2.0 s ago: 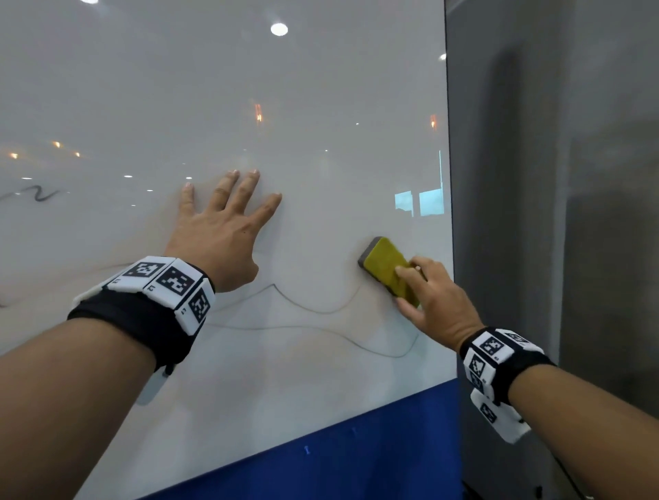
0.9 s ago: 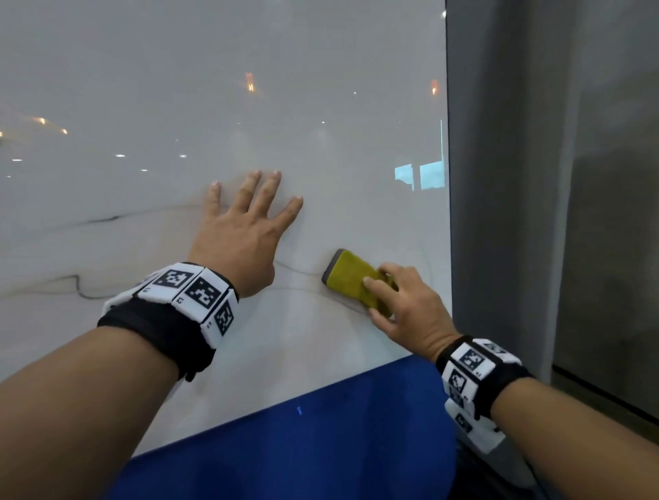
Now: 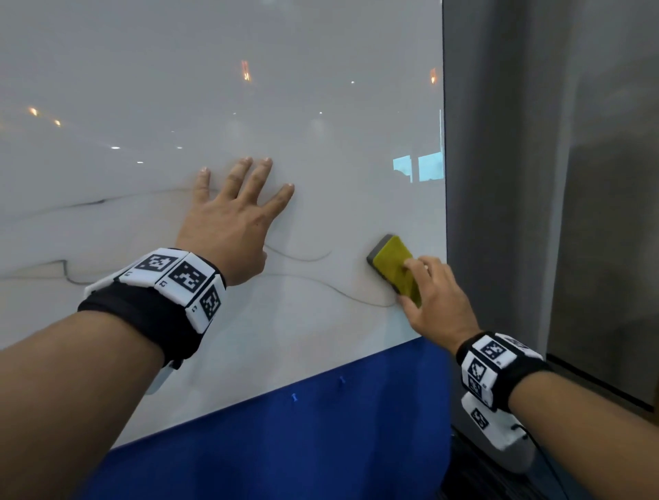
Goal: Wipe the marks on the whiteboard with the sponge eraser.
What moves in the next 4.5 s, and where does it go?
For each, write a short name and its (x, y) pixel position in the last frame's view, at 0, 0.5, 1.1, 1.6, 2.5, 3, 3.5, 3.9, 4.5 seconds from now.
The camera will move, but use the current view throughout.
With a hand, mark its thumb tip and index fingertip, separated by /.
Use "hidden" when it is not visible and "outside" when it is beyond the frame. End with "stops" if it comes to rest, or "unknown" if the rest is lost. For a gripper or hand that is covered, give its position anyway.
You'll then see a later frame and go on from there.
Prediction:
yellow sponge eraser: (397, 267) (391, 258) (354, 232) (359, 292) (251, 294) (221, 246) (162, 210) (123, 239) (74, 193)
left hand: (266, 245)/(289, 177) (251, 251)/(280, 182) (257, 265)/(273, 191) (256, 267)/(265, 189) (195, 313)/(164, 206) (149, 292)/(106, 179) (86, 295)/(16, 169) (83, 295)/(15, 173) (29, 317)/outside
right hand: (400, 301)/(405, 267) (388, 291)/(398, 257) (363, 269)/(361, 232) (375, 322)/(367, 288) (287, 316)/(261, 291) (256, 267)/(228, 239) (202, 240)/(171, 205) (166, 264)/(133, 231) (106, 231)/(85, 200)

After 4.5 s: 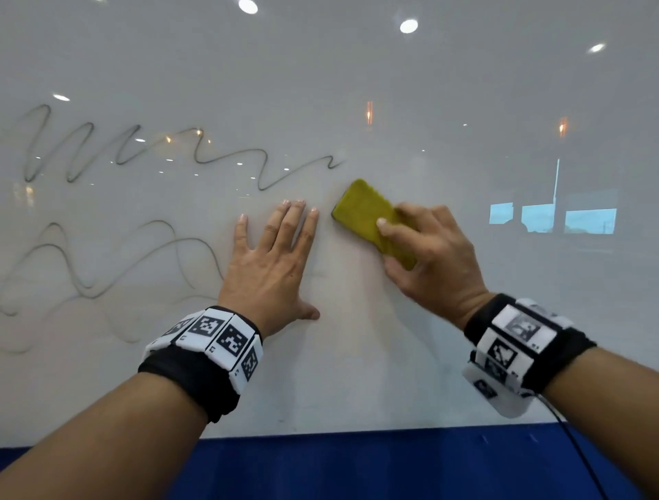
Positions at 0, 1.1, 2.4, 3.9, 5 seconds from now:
yellow sponge eraser: (376, 222) (310, 233) (295, 171) (247, 247) (213, 189)
left hand: (323, 309)/(308, 205) (272, 293)/(255, 185) (254, 286)/(225, 174) (190, 297)/(181, 180) (157, 297)/(137, 179)
right hand: (390, 254)/(383, 228) (329, 257)/(316, 232) (312, 208)/(303, 177) (267, 277)/(252, 252) (233, 219)/(223, 191)

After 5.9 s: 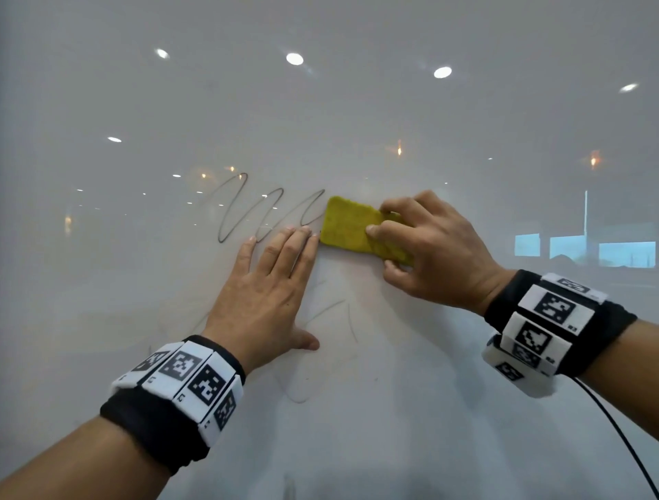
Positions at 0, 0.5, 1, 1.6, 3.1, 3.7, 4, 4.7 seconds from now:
yellow sponge eraser: (366, 230) (363, 287) (369, 324) (363, 398) (317, 358) (300, 367) (306, 342) (265, 347)
left hand: (325, 343)/(310, 229) (322, 342)/(307, 232) (314, 345)/(307, 237) (310, 352)/(313, 257) (260, 397)/(288, 295) (252, 396)/(266, 290) (239, 399)/(260, 290) (217, 397)/(230, 284)
right hand: (391, 261)/(377, 234) (379, 309)/(375, 294) (388, 343)/(379, 329) (388, 405)/(378, 399) (341, 373)/(330, 363) (322, 383)/(312, 371) (330, 360)/(318, 345) (291, 359)/(278, 348)

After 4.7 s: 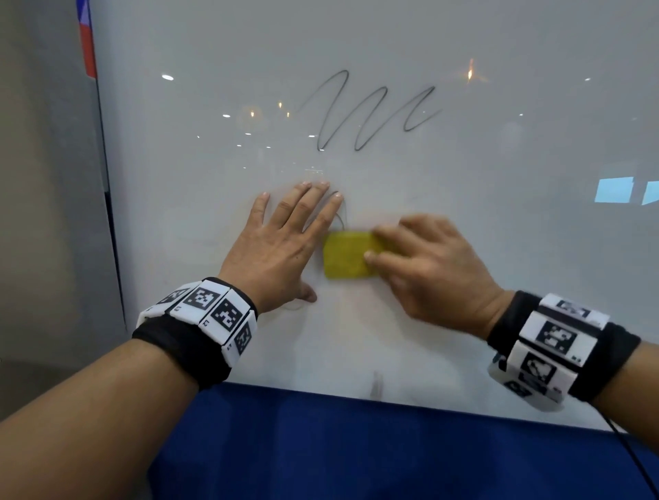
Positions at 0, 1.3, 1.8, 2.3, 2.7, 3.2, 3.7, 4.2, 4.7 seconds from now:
yellow sponge eraser: (364, 255) (326, 230) (310, 223) (276, 282) (267, 293) (268, 312) (221, 305) (214, 323) (209, 309)
left hand: (316, 298)/(331, 192) (270, 301)/(285, 192) (255, 301)/(262, 196) (245, 299)/(237, 194) (237, 290)/(233, 193) (204, 274)/(234, 196) (183, 262)/(233, 205) (176, 322)/(173, 251) (170, 330)/(174, 255)
right hand: (390, 266)/(376, 256) (352, 250)/(341, 237) (334, 243)/(325, 231) (308, 291)/(295, 284) (298, 304)/(286, 296) (302, 317)/(289, 312) (244, 315)/(239, 310) (245, 323)/(236, 325) (238, 310)/(230, 311)

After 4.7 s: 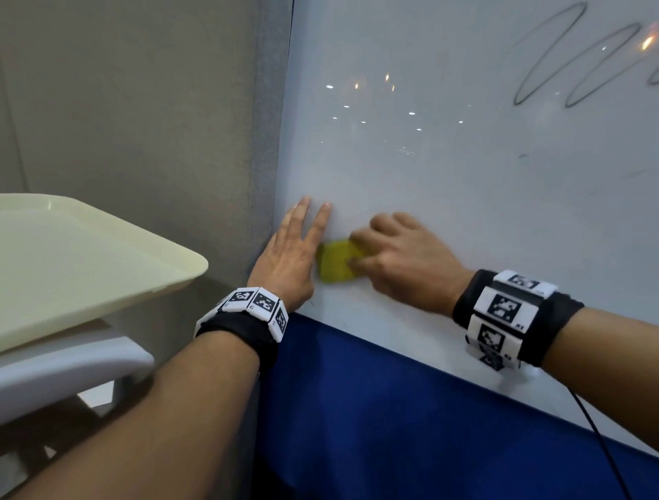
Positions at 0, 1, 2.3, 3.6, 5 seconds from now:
yellow sponge eraser: (347, 260) (483, 224) (622, 124) (619, 97) (571, 109)
left hand: (305, 272)/(324, 202) (418, 264)/(428, 156) (514, 225)/(541, 85) (512, 225)/(538, 86) (500, 203)/(480, 74)
right hand: (376, 267)/(364, 267) (513, 242)/(495, 228) outside/(644, 123) (648, 128)/(635, 100) (602, 133)/(584, 111)

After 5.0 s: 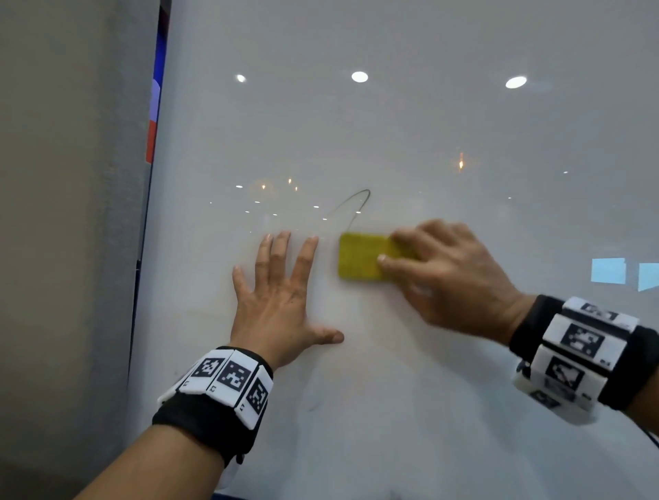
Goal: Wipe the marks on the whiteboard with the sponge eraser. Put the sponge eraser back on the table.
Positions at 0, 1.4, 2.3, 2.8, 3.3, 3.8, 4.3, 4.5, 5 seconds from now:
yellow sponge eraser: (378, 258) (351, 214) (380, 171) (419, 127) (427, 96) outside outside outside hidden
left hand: (347, 333)/(309, 234) (338, 328)/(290, 233) (338, 283)/(305, 187) (363, 229)/(349, 134) (375, 159)/(359, 94) outside outside outside unknown
right hand: (401, 276)/(387, 260) (371, 241)/(360, 219) (398, 200)/(388, 174) (440, 139)/(426, 125) (461, 115)/(429, 80) outside outside outside outside

